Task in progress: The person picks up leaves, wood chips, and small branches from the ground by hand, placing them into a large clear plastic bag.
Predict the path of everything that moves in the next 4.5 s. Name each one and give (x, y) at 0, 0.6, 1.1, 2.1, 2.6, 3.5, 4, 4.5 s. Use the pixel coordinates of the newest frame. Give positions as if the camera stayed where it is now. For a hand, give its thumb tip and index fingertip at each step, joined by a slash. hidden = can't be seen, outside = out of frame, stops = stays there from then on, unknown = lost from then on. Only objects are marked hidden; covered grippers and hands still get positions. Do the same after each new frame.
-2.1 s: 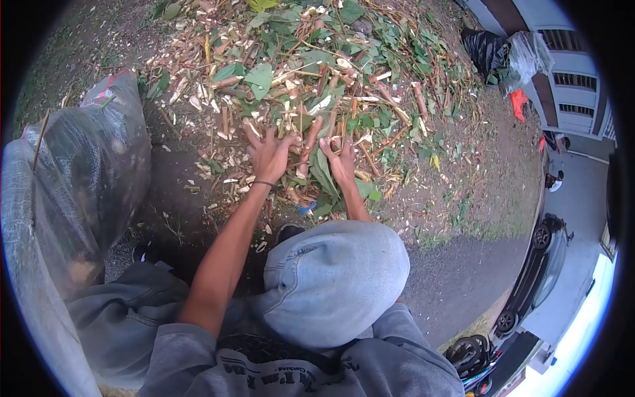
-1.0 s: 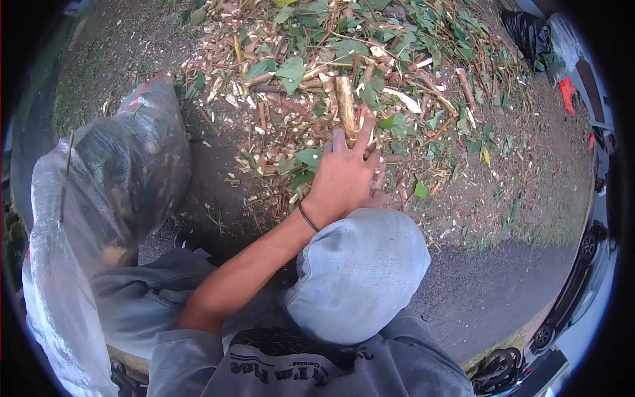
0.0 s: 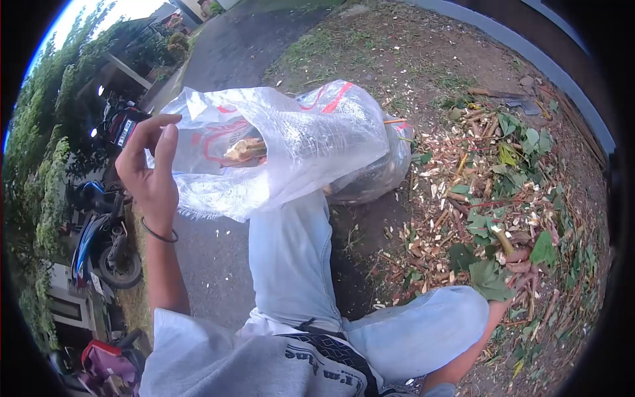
large clear plastic sack: (293, 149) (284, 144) (302, 138) (341, 125) (332, 125) (338, 119) (334, 115) (316, 96)
bunch of leaves, sticks and wood chips: (506, 258) (515, 232) (520, 143) (247, 108) (287, 88) (282, 75) (228, 84) hidden
left hand: (184, 128)/(180, 112) (208, 62)/(205, 63) (235, 34)/(236, 44) (217, 35)/(226, 25) (200, 93)/(181, 75) (221, 155)/(214, 146) (174, 90)/(184, 98) (143, 112)/(158, 105)
right hand: (521, 271)/(513, 262) (549, 228)/(536, 221) (571, 142)/(548, 109) (230, 129)/(257, 96) (265, 99)/(291, 57) (263, 93)/(288, 63) (243, 101)/(253, 80) (207, 14)/outside

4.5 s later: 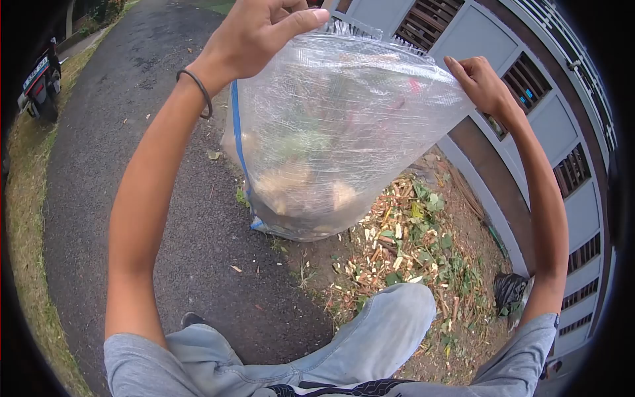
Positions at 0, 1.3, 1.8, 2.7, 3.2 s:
large clear plastic sack: (327, 134) (325, 158) (314, 157) (324, 152) (343, 134)
left hand: (326, 35)/(300, 42) (291, 82)/(298, 69) (296, 42)/(290, 38) (203, 119)/(196, 114) (241, 21)/(248, 14)
right hand: (444, 62)/(466, 87) (363, 67)/(360, 61) (367, 169)/(349, 166) (413, 166)/(421, 151) (462, 122)/(474, 126)

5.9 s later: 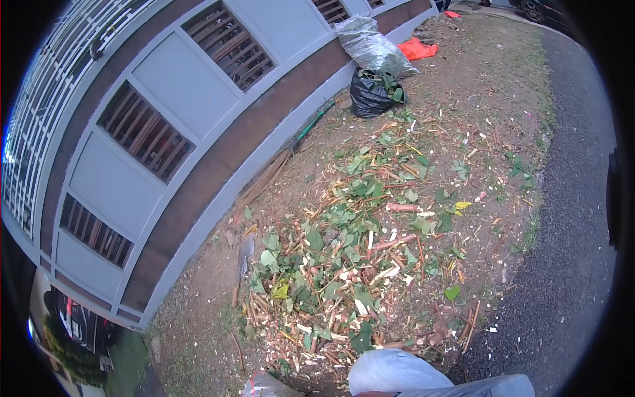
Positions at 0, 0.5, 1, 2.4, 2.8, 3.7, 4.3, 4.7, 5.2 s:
bunch of leaves and branches with yellow stick: hidden hidden hidden (339, 310) (339, 310) (339, 310) (340, 321) (339, 321) (346, 324)

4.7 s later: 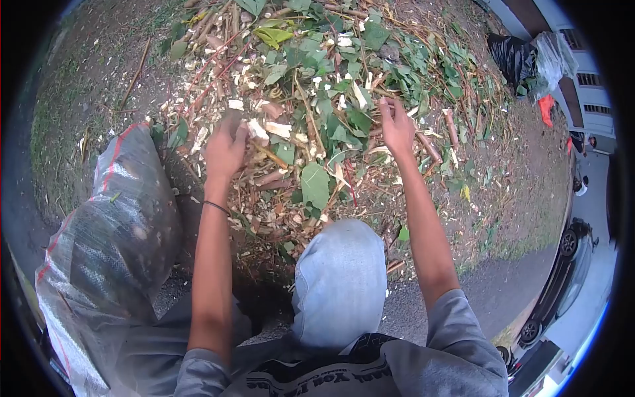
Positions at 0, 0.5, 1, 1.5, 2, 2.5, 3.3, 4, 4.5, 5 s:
bunch of leaves and branches with yellow stick: (313, 144) (305, 148) (300, 149) (298, 143) (304, 162) (310, 166) (433, 150) (435, 84) (267, 114) (284, 110)
left hand: (246, 124)/(231, 112) (279, 137)/(265, 132) (263, 139)/(270, 135) (292, 137)/(259, 128) (308, 170)/(291, 148) (323, 185)/(288, 160) (229, 239)/(203, 204) (190, 369)/(174, 362) (235, 339)/(214, 327) (261, 363)/(237, 354)
right hand: (367, 104)/(373, 107) (325, 134)/(342, 125) (310, 159)/(330, 139) (296, 152)/(342, 146) (304, 185)/(333, 163) (314, 175)/(313, 170) (458, 159)/(441, 143) (521, 79)/(497, 53) (313, 95)/(268, 70) (312, 115)/(280, 82)

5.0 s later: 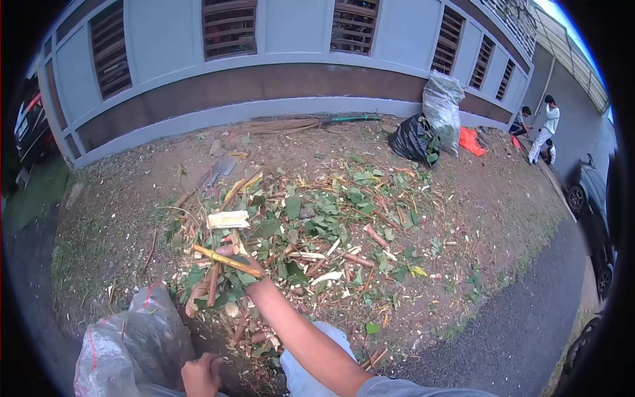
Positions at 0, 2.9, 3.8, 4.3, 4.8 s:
large clear plastic sack: (134, 349) hidden (111, 372) (112, 346) (108, 344)
bunch of leaves and branches with yellow stick: (223, 258) hidden (144, 285) hidden hidden

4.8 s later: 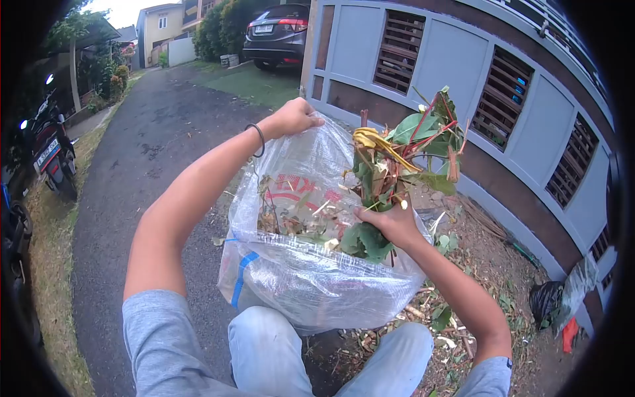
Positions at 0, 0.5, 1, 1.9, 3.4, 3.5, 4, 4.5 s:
large clear plastic sack: (317, 243) (319, 237) (303, 232) hidden (427, 251) (426, 251) (417, 252) (416, 248)
bunch of leaves and branches with yellow stick: (402, 164) (300, 235) (296, 225) hidden (414, 233) stops
small dry leaf sprig: (264, 189) (264, 189) (264, 189) (264, 189) (264, 189) (253, 274) (216, 257) (259, 180)
left hand: (322, 121)/(311, 127) (316, 117)/(309, 123) (277, 109)/(269, 108) unknown
right hand: (358, 210)/(366, 186) (354, 286)/(341, 257) (339, 266)/(320, 230) unknown

